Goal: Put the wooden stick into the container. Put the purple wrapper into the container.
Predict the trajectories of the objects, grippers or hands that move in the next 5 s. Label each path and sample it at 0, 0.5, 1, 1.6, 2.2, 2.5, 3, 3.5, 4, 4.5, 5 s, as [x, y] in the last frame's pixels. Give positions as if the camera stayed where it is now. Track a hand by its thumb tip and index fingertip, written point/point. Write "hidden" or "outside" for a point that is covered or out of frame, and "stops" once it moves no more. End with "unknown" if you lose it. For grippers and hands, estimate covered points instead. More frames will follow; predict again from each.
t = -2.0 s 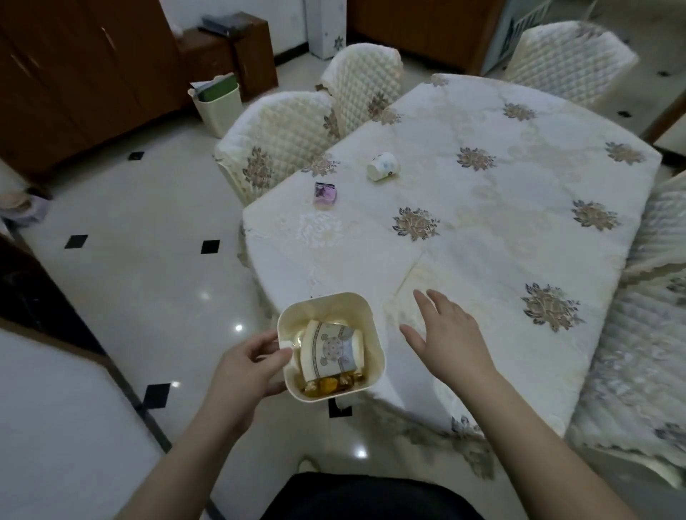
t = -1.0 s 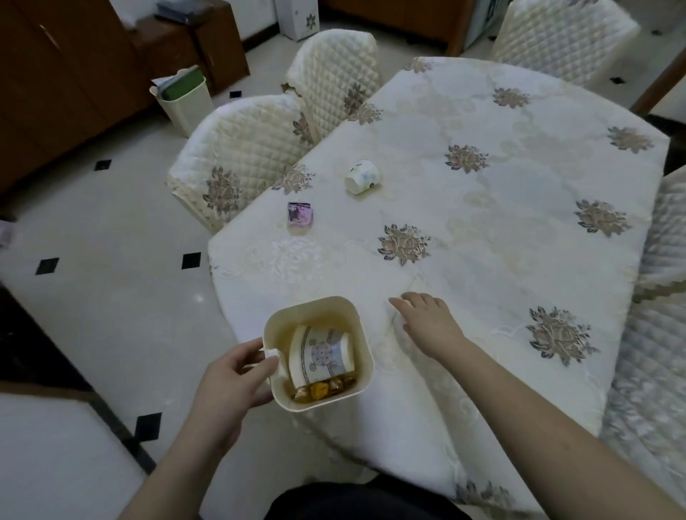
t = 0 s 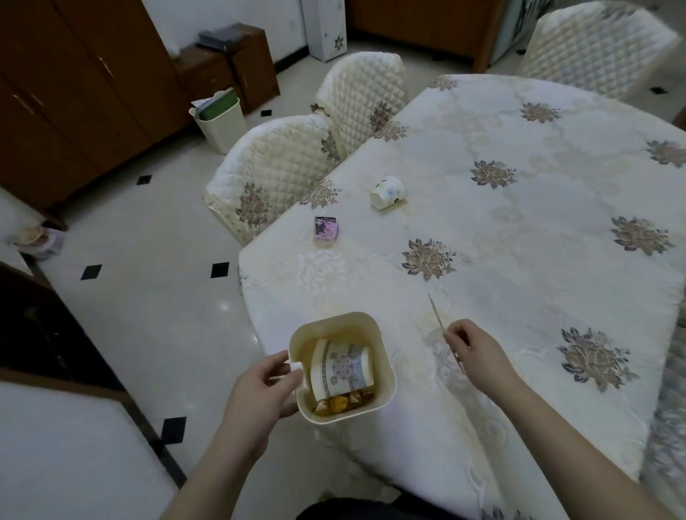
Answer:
small cream plastic container: [342, 367] [332, 372] [325, 383] [334, 375] [329, 375] [299, 381] [145, 400] [90, 368] [143, 283] [199, 221] [245, 201]
thin wooden stick: [444, 329] [341, 362] [320, 374] [339, 388] [338, 388] [310, 393] [148, 410] [97, 378] [145, 291] [199, 229] [241, 204]
left hand: [300, 369]/[298, 351] [291, 375]/[286, 352] [290, 384]/[284, 360] [290, 381]/[285, 360] [288, 382]/[281, 363] [255, 392]/[253, 373] [92, 423]/[95, 400] [34, 394]/[39, 374] [100, 290]/[104, 278] [169, 218]/[170, 204] [225, 191]/[232, 180]
right hand: [447, 334]/[449, 343] [358, 377]/[361, 381] [328, 370]/[334, 372] [401, 353]/[402, 322] [391, 354]/[390, 312] [354, 352]/[349, 310] [225, 366]/[223, 327] [166, 348]/[165, 311] [221, 276]/[226, 247] [272, 237]/[281, 210] [314, 216]/[332, 202]

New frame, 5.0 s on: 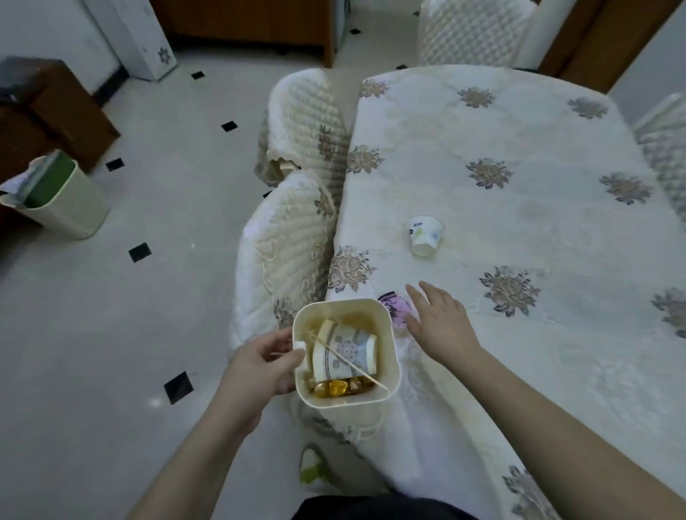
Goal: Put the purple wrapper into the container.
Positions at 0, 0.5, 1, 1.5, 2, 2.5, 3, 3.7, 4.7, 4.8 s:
small cream plastic container: [346, 353] [342, 314] [343, 325] [370, 345] [372, 355] [357, 366] [337, 383] [299, 484] [8, 459] outside
thin wooden stick: [348, 361] [343, 323] [343, 333] [370, 356] [348, 346] [361, 379] [337, 391] [302, 495] [3, 467] outside
purple wrapper: [397, 310] [398, 304] [402, 321] [460, 307] [367, 378] [348, 399] [327, 415] outside [11, 497] outside
left hand: [302, 351]/[308, 331] [302, 310]/[307, 291] [302, 320]/[307, 298] [329, 339]/[336, 318] [331, 350]/[336, 330] [314, 357]/[318, 339] [290, 374]/[297, 349] [240, 480]/[249, 452] outside outside
right hand: [407, 313]/[411, 284] [390, 308]/[400, 298] [400, 327]/[407, 323] [458, 326]/[466, 318] [376, 386]/[389, 354] [412, 380]/[432, 338] [394, 400]/[414, 352] [380, 489]/[398, 430] [48, 419]/[82, 362] [29, 415]/[68, 358]

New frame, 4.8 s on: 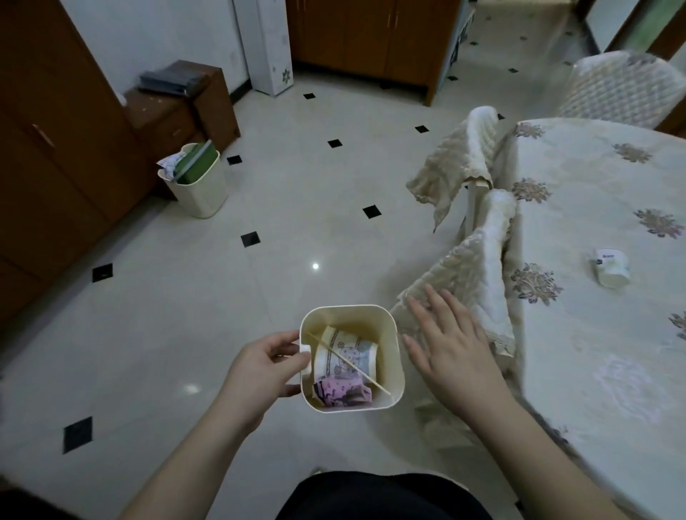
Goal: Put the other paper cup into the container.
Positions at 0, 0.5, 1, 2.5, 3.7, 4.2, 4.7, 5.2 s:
small cream plastic container: [352, 358] [328, 269] [348, 211] [472, 114] [581, 150] [591, 168] [586, 172] [587, 176]
thin wooden stick: [349, 365] [334, 276] [353, 218] [472, 120] [575, 153] [584, 171] [581, 175] [582, 177]
purple wrapper: [343, 391] [326, 295] [346, 232] [458, 126] [558, 150] [568, 167] [565, 170] [564, 174]
white paper cup with colorful flowers: [612, 268] [612, 268] [612, 268] [612, 268] [612, 268] [612, 268] [606, 269] [639, 203]
left hand: [305, 356]/[307, 333] [290, 268]/[293, 255] [315, 207]/[319, 196] [450, 101]/[460, 99] [575, 131]/[584, 135] [586, 147]/[595, 153] [583, 153]/[595, 155] [583, 155]/[594, 160]
right hand: [407, 336]/[413, 300] [416, 266]/[421, 241] [418, 206]/[424, 187] [531, 139]/[551, 133] [599, 176]/[632, 180] [604, 239]/[642, 250] [591, 268]/[626, 270] [630, 192]/[662, 211]

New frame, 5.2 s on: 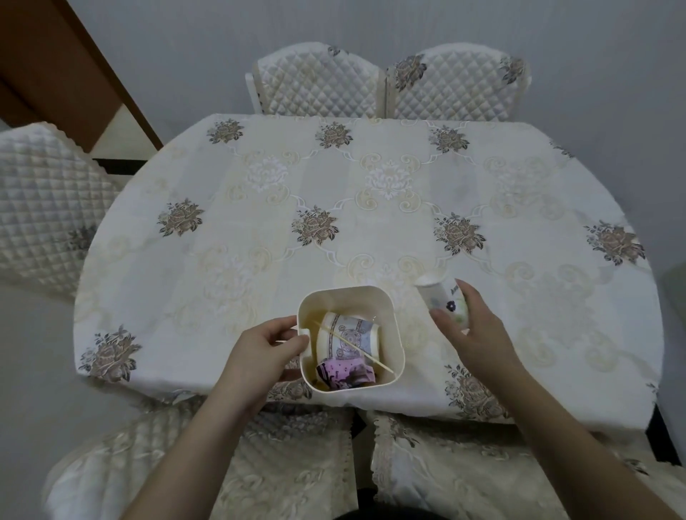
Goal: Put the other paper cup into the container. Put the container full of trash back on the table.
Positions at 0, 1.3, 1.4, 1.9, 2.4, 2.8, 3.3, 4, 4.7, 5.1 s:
small cream plastic container: [350, 339] [350, 369] [353, 381] [356, 397] [361, 377] [367, 371] [341, 347] [304, 394] [400, 457] outside
thin wooden stick: [354, 346] [383, 402] [385, 414] [389, 449] hidden hidden hidden hidden [370, 471] outside
purple wrapper: [346, 372] [343, 408] [346, 419] [342, 437] [344, 390] [344, 370] [303, 340] [255, 371] [336, 454] outside
white paper cup with colorful flowers: [446, 301] [356, 356] [359, 368] [367, 385] [376, 357] [384, 349] [356, 326] [321, 360] [394, 411] [356, 497]
left hand: [305, 338]/[307, 320] [297, 370]/[301, 344] [300, 374]/[306, 350] [301, 387]/[312, 357] [332, 429]/[301, 322] [314, 404]/[289, 320] [283, 370]/[266, 300] [258, 446]/[251, 327] outside/[327, 383] outside/[280, 494]
right hand: [432, 310]/[447, 276] [397, 445]/[407, 341] [389, 452]/[400, 339] [384, 475]/[398, 340] [380, 447]/[405, 325] [423, 368]/[414, 327] [390, 373]/[397, 321] [359, 426]/[363, 363] outside/[490, 412] outside/[445, 463]

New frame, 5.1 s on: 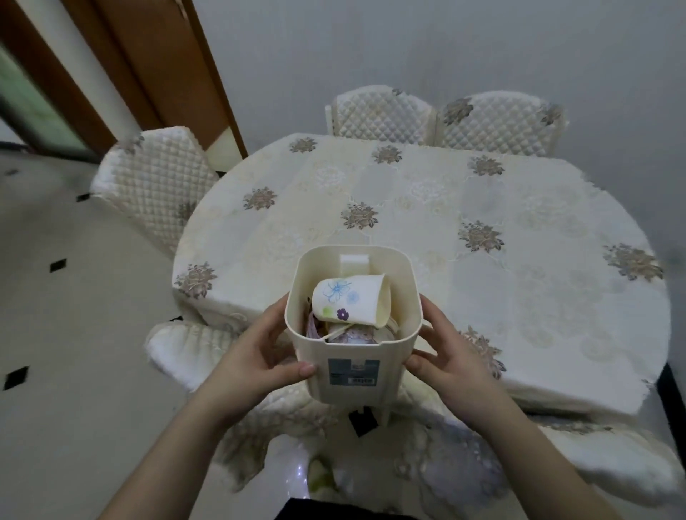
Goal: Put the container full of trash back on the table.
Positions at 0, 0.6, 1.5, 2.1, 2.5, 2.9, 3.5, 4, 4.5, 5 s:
small cream plastic container: [354, 324] [201, 392] outside outside outside outside outside [17, 191] [92, 167] [142, 147]
thin wooden stick: [336, 332] [137, 441] outside outside outside outside outside [6, 196] [84, 170] [137, 148]
purple wrapper: [313, 323] [142, 407] outside outside outside outside outside outside [74, 165] [135, 140]
white paper cup with colorful flowers: [352, 299] [185, 365] outside outside outside outside outside [15, 179] [94, 156] [147, 137]
left hand: [319, 365]/[309, 294] [163, 458]/[136, 374] outside outside outside outside outside outside [66, 183]/[84, 156] [118, 153]/[147, 132]
right hand: [395, 351]/[409, 290] [244, 404]/[251, 327] outside outside outside outside outside [33, 200]/[59, 176] [94, 176]/[122, 158] [138, 161]/[160, 145]

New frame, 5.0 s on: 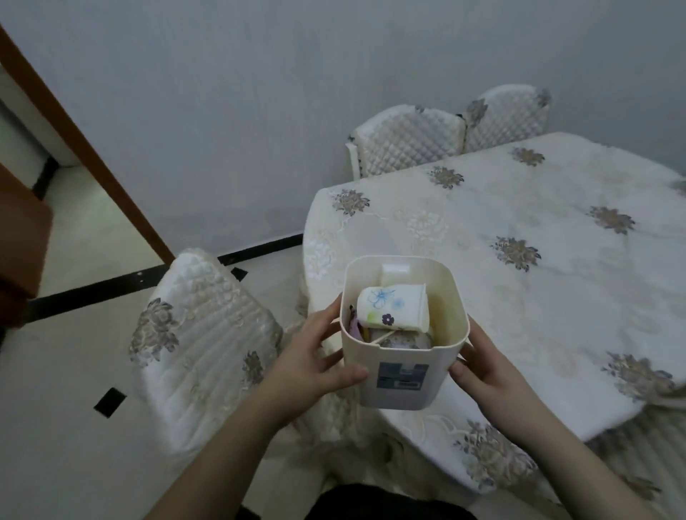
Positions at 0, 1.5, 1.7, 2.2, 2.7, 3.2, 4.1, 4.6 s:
small cream plastic container: [403, 330] [529, 377] [529, 376] [511, 388] [498, 386] [502, 374] [500, 372] [496, 373]
thin wooden stick: [383, 337] [496, 370] [496, 369] [477, 378] [470, 377] [475, 370] stops
purple wrapper: [355, 325] [494, 355] [493, 354] [474, 362] stops
white paper cup with colorful flowers: [393, 308] [536, 370] [534, 369] [514, 379] [506, 381] [509, 369] stops
left hand: [369, 370]/[349, 297] [485, 379]/[521, 329] [482, 378]/[520, 328] [455, 384]/[498, 336] [448, 380]/[493, 340] [452, 375]/[494, 338] [450, 373]/[490, 337] [445, 376]/[468, 347]
right hand: [444, 361]/[444, 307] [523, 427]/[578, 406] [522, 426]/[576, 406] [488, 434]/[553, 412] [478, 426]/[528, 403] [479, 398]/[533, 387] [480, 394]/[534, 391] [495, 430]/[544, 431]

